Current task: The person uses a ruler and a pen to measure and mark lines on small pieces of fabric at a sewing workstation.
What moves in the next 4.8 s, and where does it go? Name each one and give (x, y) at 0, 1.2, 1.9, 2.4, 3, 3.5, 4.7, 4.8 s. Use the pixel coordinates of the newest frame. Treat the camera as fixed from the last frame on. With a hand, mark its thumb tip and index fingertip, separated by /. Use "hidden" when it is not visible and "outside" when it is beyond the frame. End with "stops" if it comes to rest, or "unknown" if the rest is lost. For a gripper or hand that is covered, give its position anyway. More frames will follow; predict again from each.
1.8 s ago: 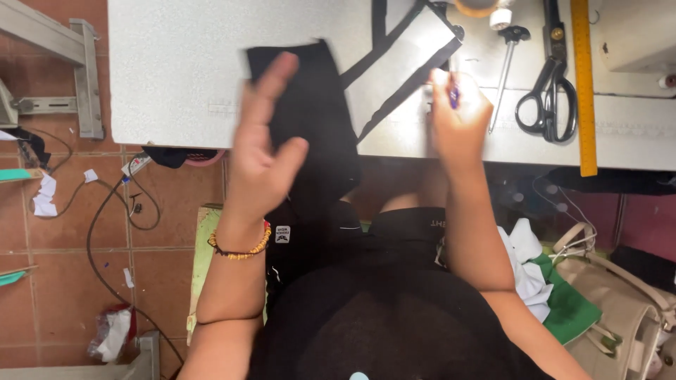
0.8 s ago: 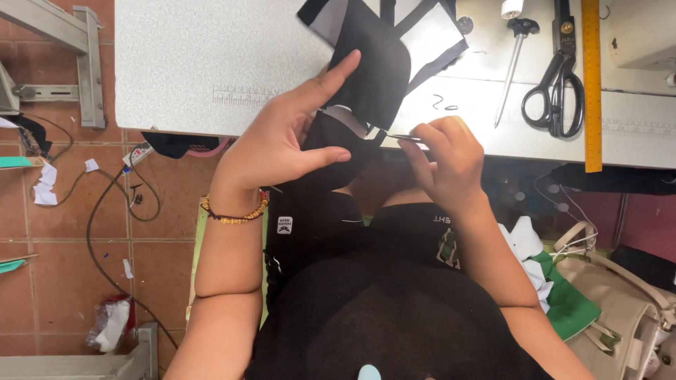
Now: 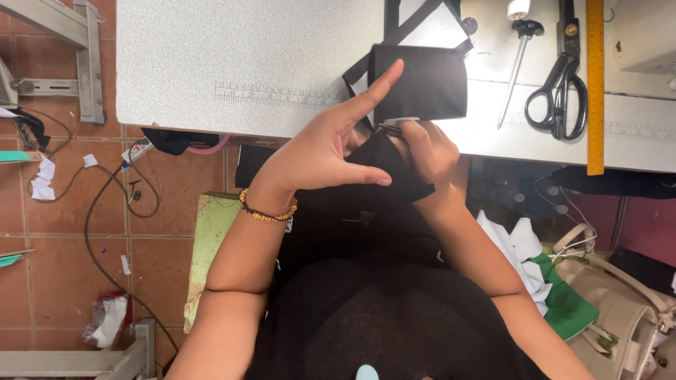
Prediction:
blue thread snips: (395, 130) (480, 129) (497, 132) (419, 147) (400, 141) (474, 156) (436, 89) (449, 86)
bunch of black and white fabric pieces: (396, 121) (368, 152) (375, 135) (374, 124) (404, 123) (403, 142) (442, 105) (434, 114)
left hand: (394, 180)/(400, 65) (383, 142)/(338, 49) (365, 173)/(377, 114) (368, 160)/(378, 90) (395, 181)/(409, 93) (390, 237)/(406, 129) (391, 177)/(427, 118) (377, 184)/(412, 141)
right hand: (396, 129)/(399, 127) (490, 150)/(474, 135) (494, 133)/(486, 134) (423, 151)/(428, 145) (414, 139)/(406, 128) (434, 150)/(440, 136) (427, 96)/(451, 81) (424, 95)/(459, 71)

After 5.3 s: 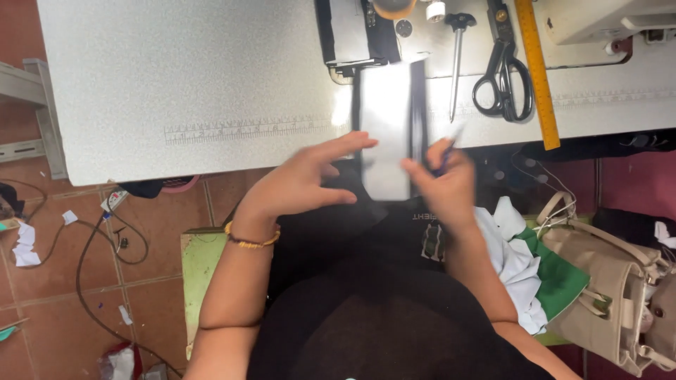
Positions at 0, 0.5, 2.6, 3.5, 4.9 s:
yellow ruler: (537, 69) (537, 69) (623, 53) (493, 54) (493, 54)
blue thread snips: (446, 156) (618, 38) (612, 99) (612, 99) (614, 73)
black fabric rectangle with white interfacing: hidden (213, 47) (277, 119) (282, 119) (279, 125)
bunch of black and white fabric pieces: (387, 132) (534, 57) (530, 64) stops
left hand: (356, 206)/(374, 140) (253, 94)/(249, 72) (304, 116)/(303, 117) (309, 114)/(312, 108) (304, 117)/(308, 110)
right hand: (404, 160)/(434, 171) (585, 28)/(604, 50) (641, 73)/(644, 68) (652, 115)/(670, 82) (573, 102)/(543, 72)

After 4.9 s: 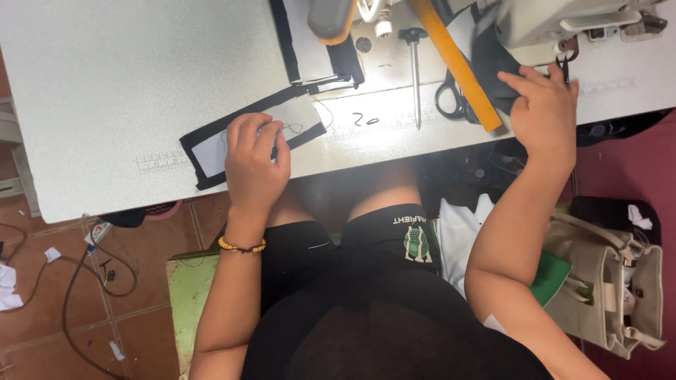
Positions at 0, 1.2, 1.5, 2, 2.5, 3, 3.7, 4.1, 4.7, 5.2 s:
yellow ruler: (454, 58) (454, 58) (454, 58) (454, 58) (454, 58) (454, 58) (439, 102) (285, 152) (282, 160) (290, 161)
silver pen with black topper: (415, 77) (415, 77) (415, 77) (415, 77) (415, 77) (415, 77) (415, 77) (415, 77) (415, 77) (409, 64)
blue thread snips: (565, 70) (548, 93) (548, 93) (548, 93) (548, 93) (548, 93) (548, 93) (548, 93) (548, 93) hidden
black fabric rectangle with white interfacing: (254, 135) (254, 135) (254, 135) (254, 135) (254, 135) (261, 145) (238, 147) (190, 155) (258, 140) (258, 140)
left hand: (276, 133)/(280, 126) (94, 214)/(49, 235) (220, 163)/(217, 137) (45, 234)/(42, 227) (161, 194)/(157, 175) (308, 170)/(292, 136) (277, 175)/(262, 149) (244, 184)/(207, 151) (247, 173)/(246, 161) (247, 171)/(250, 170)
right hand: (531, 99)/(501, 73) (287, 178)/(293, 122) (282, 179)/(297, 112) (287, 178)/(296, 121) (288, 177)/(294, 126) (430, 60)/(432, 48) (447, 109)/(442, 107) (293, 157)/(289, 154) (289, 165)/(288, 164) (392, 83)/(400, 76)

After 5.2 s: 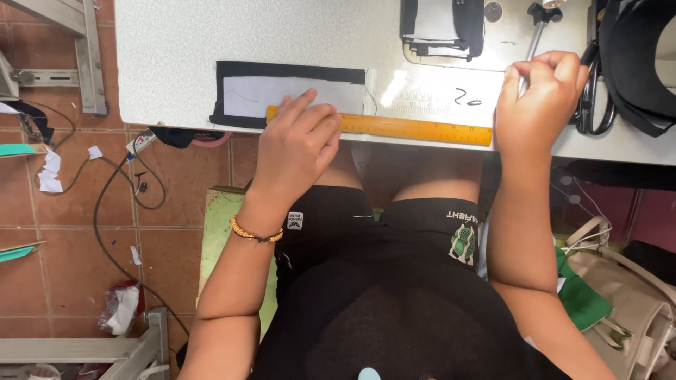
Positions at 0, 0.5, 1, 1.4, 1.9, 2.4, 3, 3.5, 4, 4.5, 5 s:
yellow ruler: (379, 126) (386, 122) (436, 119) (447, 119) (448, 117) (448, 119) (436, 123) (434, 131) (429, 130) (433, 130) (427, 129)
silver pen with black topper: (532, 51) (555, 60) (450, 130) (450, 128) (454, 124) (447, 124) (445, 126) (391, 80) (374, 74) (338, 69) (507, 66)
left hand: (333, 125)/(336, 125) (340, 121)/(341, 127) (386, 128)/(387, 120) (389, 128)/(388, 116) (386, 129)/(385, 120) (378, 126)/(384, 118) (386, 165)/(385, 119) (364, 149)/(371, 119) (358, 151)/(358, 128) (355, 149)/(363, 125) (352, 151)/(376, 116)
right hand: (512, 68)/(525, 62) (550, 93)/(551, 79) (424, 134)/(436, 131) (419, 129)/(436, 131) (419, 129)/(442, 129) (420, 129)/(434, 131) (417, 131)/(429, 131) (356, 67)/(370, 90) (341, 64)/(367, 85) (315, 79)/(344, 86) (456, 50)/(444, 68)

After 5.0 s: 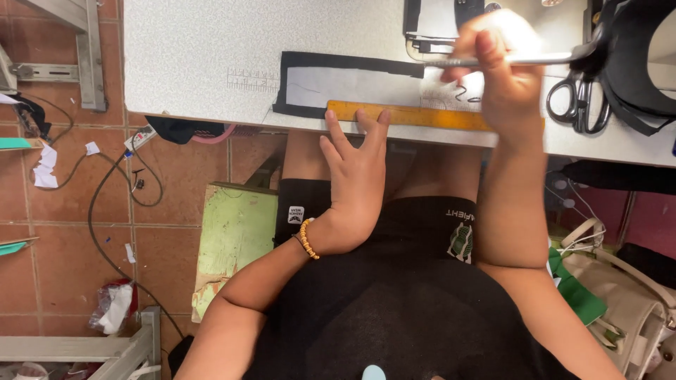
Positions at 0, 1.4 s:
silver pen with black topper: (512, 60) (493, 129)
left hand: (358, 143)/(383, 108) (374, 165)/(388, 106)
right hand: (464, 42)/(451, 60) (455, 86)/(444, 86)

